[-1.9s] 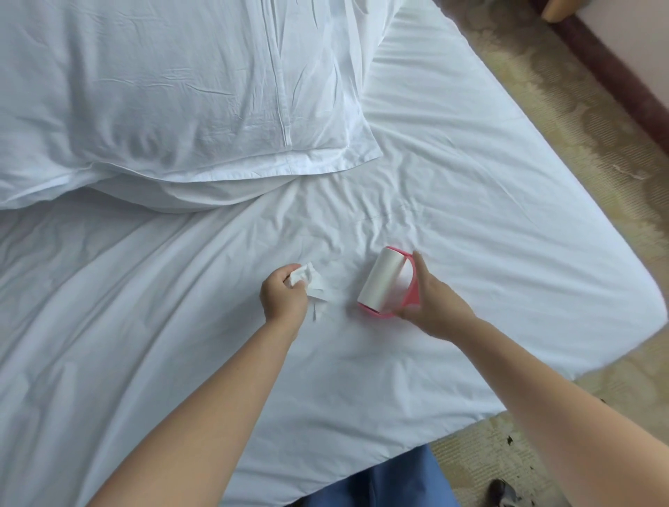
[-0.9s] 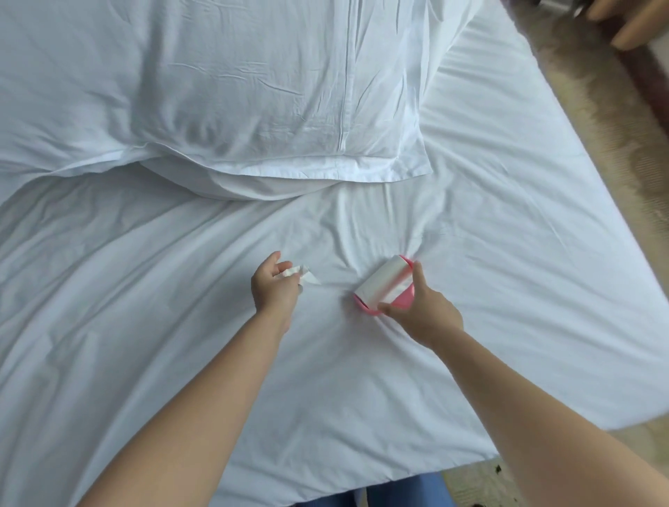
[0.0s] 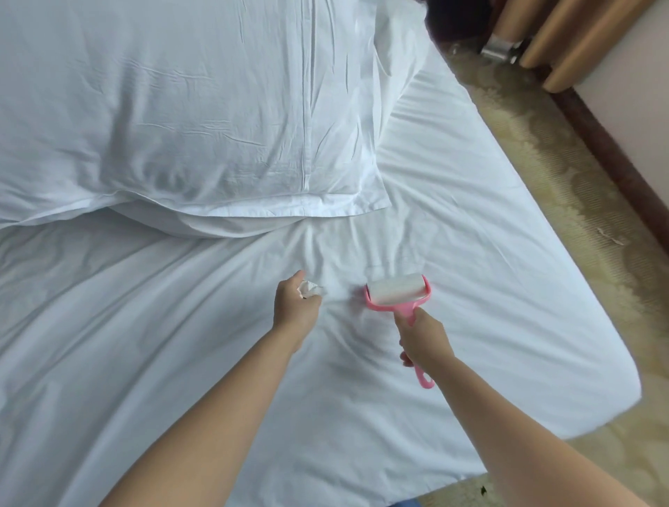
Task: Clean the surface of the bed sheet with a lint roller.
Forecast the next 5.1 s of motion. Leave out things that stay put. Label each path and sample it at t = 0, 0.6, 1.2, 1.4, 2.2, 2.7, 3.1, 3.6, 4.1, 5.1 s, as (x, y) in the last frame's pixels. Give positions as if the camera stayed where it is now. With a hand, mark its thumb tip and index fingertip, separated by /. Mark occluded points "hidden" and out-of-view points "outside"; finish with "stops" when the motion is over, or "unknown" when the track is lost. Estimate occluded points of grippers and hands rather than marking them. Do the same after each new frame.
pink lint roller: (398, 294) (389, 260) (386, 250) (394, 278) (371, 429) (333, 311) (335, 316) (301, 426) (260, 320) (239, 381)
crumpled white paper scrap: (308, 290) (321, 268) (312, 280) (311, 291) (287, 389) (255, 354) (256, 357) (211, 414) (187, 367) (140, 394)
left hand: (317, 293)/(311, 269) (329, 264)/(327, 259) (318, 276)/(309, 271) (318, 287)/(310, 286) (288, 380)/(280, 382) (262, 346)/(255, 348) (260, 349)/(252, 352) (212, 412)/(207, 402) (186, 367)/(182, 362) (131, 386)/(137, 387)
right hand: (401, 305)/(401, 331) (389, 276)/(395, 289) (388, 264)/(398, 273) (394, 295)/(402, 307) (374, 455)/(385, 468) (337, 329)/(349, 332) (339, 336)/(350, 341) (306, 450)/(323, 453) (263, 337)/(280, 338) (246, 402)/(264, 413)

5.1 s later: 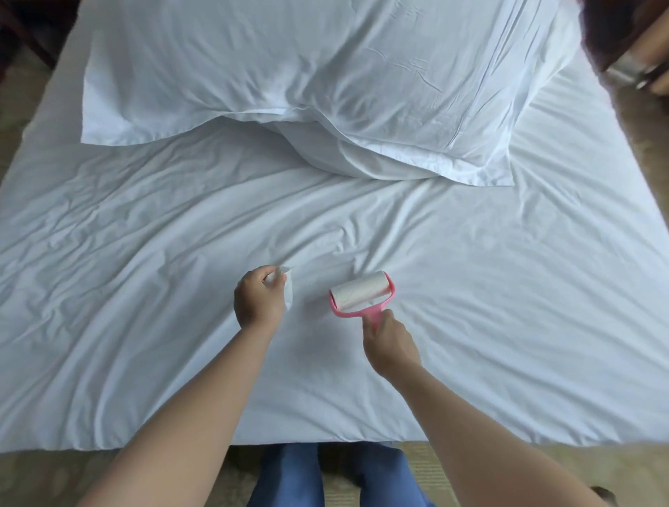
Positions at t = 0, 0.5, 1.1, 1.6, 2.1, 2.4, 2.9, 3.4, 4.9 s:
pink lint roller: (363, 294) (308, 267) (321, 316) (311, 376) (284, 308) (268, 266) (362, 256) (574, 266) outside
crumpled white paper scrap: (282, 280) (259, 264) (256, 292) (235, 318) (232, 295) (225, 261) (299, 238) (479, 236) outside
left hand: (279, 271)/(279, 275) (260, 255)/(259, 259) (256, 285)/(255, 282) (236, 314)/(234, 307) (231, 288)/(232, 290) (225, 251)/(224, 257) (303, 234)/(299, 231) (489, 231)/(477, 232) outside
right hand: (369, 311)/(376, 327) (309, 284)/(322, 293) (322, 334)/(335, 345) (314, 400)/(326, 419) (286, 325)/(300, 333) (271, 281)/(284, 295) (364, 279)/(369, 300) (581, 299)/(578, 325) outside

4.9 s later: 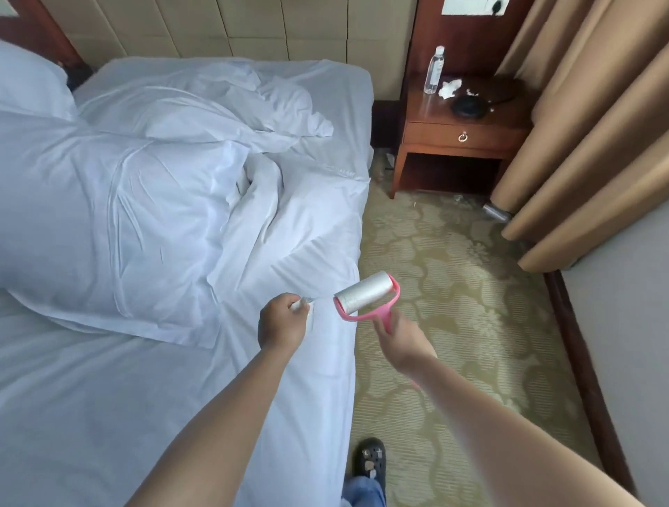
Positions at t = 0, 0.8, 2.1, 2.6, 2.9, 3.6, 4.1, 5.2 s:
pink lint roller: (367, 296) (377, 137) (342, 63) (334, 75) (315, 71) (329, 66) (307, 83) (239, 80)
crumpled white paper scrap: (303, 306) (337, 144) (322, 70) (320, 77) (311, 83) (315, 73) (294, 86) (250, 90)
left hand: (302, 301)/(301, 310) (338, 143)/(338, 148) (323, 67)/(322, 71) (319, 75)/(320, 78) (311, 80)/(310, 84) (314, 71)/(315, 75) (292, 84)/(294, 88) (250, 89)/(249, 93)
right hand: (375, 314)/(384, 331) (385, 141)/(391, 156) (347, 61)/(352, 73) (339, 75)/(344, 81) (320, 72)/(324, 78) (335, 64)/(340, 71) (314, 81)/(319, 86) (244, 80)/(249, 85)

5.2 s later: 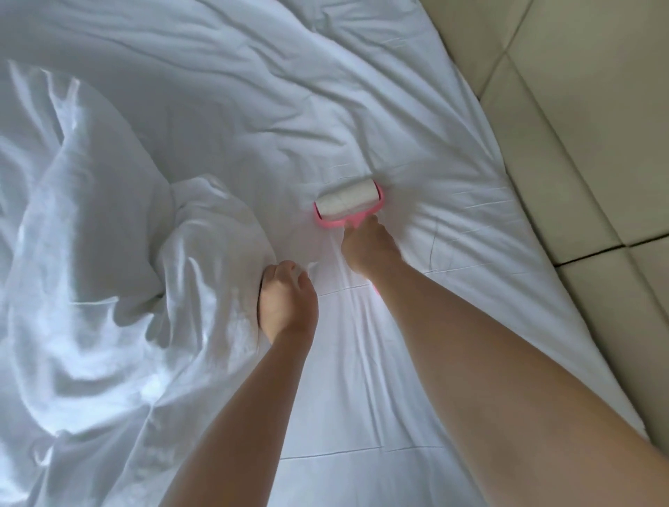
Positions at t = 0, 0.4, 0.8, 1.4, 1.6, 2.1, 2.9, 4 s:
pink lint roller: (349, 203) (375, 273) (438, 326) (422, 219) (417, 188) (431, 258) (376, 427) (371, 418)
crumpled white paper scrap: (302, 271) (309, 293) (350, 321) (359, 262) (356, 243) (360, 278) (318, 419) (278, 457)
left hand: (294, 274)/(292, 273) (302, 295)/(300, 291) (344, 316)/(340, 324) (353, 260)/(357, 267) (350, 242)/(353, 246) (353, 273)/(355, 290) (306, 420)/(309, 421) (273, 460)/(273, 449)
right hand: (350, 221)/(368, 225) (378, 293)/(393, 301) (444, 350)/(454, 361) (418, 233)/(432, 246) (416, 203)/(427, 218) (431, 275)/(445, 285) (384, 461)/(403, 463) (379, 449)/(400, 452)

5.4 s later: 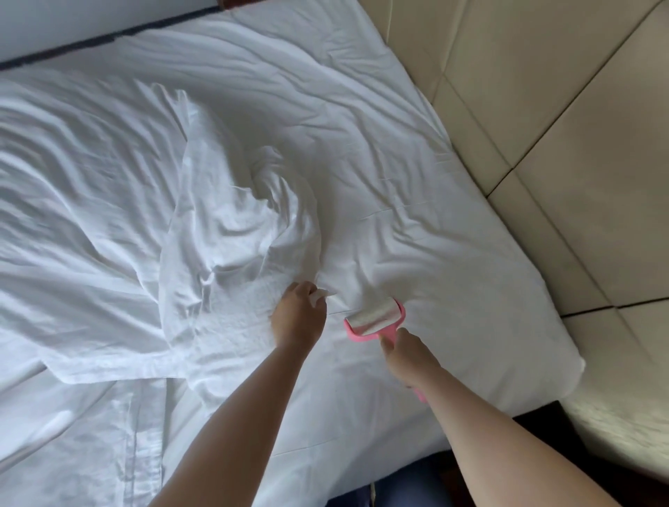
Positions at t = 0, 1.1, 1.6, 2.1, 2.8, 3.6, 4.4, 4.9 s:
pink lint roller: (375, 319) (392, 181) (409, 208) (436, 227) (414, 155) (440, 242) (388, 214) (394, 223)
crumpled white paper scrap: (319, 296) (366, 205) (379, 203) (388, 209) (378, 193) (392, 230) (358, 228) (353, 237)
left hand: (317, 293)/(314, 293) (364, 203)/(363, 205) (378, 198)/(376, 203) (386, 205)/(384, 211) (378, 190)/(376, 193) (388, 226)/(387, 231) (356, 224)/(353, 224) (351, 234)/(348, 235)
right hand: (383, 332)/(394, 346) (396, 190)/(404, 199) (413, 216)/(421, 229) (438, 236)/(445, 250) (415, 162)/(423, 174) (446, 251)/(453, 266) (390, 221)/(400, 234) (398, 232)/(408, 243)

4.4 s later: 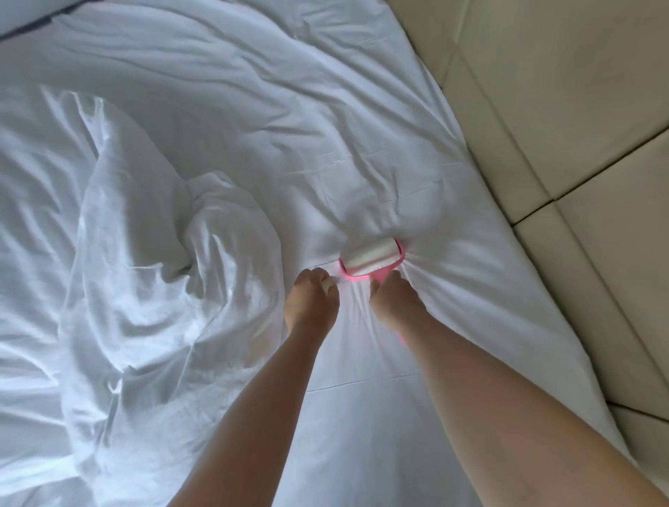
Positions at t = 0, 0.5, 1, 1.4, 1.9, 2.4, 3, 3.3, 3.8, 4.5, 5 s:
pink lint roller: (372, 259) (378, 274) (414, 401) outside outside outside outside outside outside outside outside
crumpled white paper scrap: (329, 283) (321, 298) (291, 395) outside outside outside outside outside outside outside outside
left hand: (326, 280)/(325, 276) (319, 296)/(317, 293) (287, 383)/(284, 397) outside outside outside outside outside outside outside outside
right hand: (373, 272)/(388, 284) (382, 290)/(398, 298) (420, 414)/(438, 422) outside outside outside outside outside outside outside outside

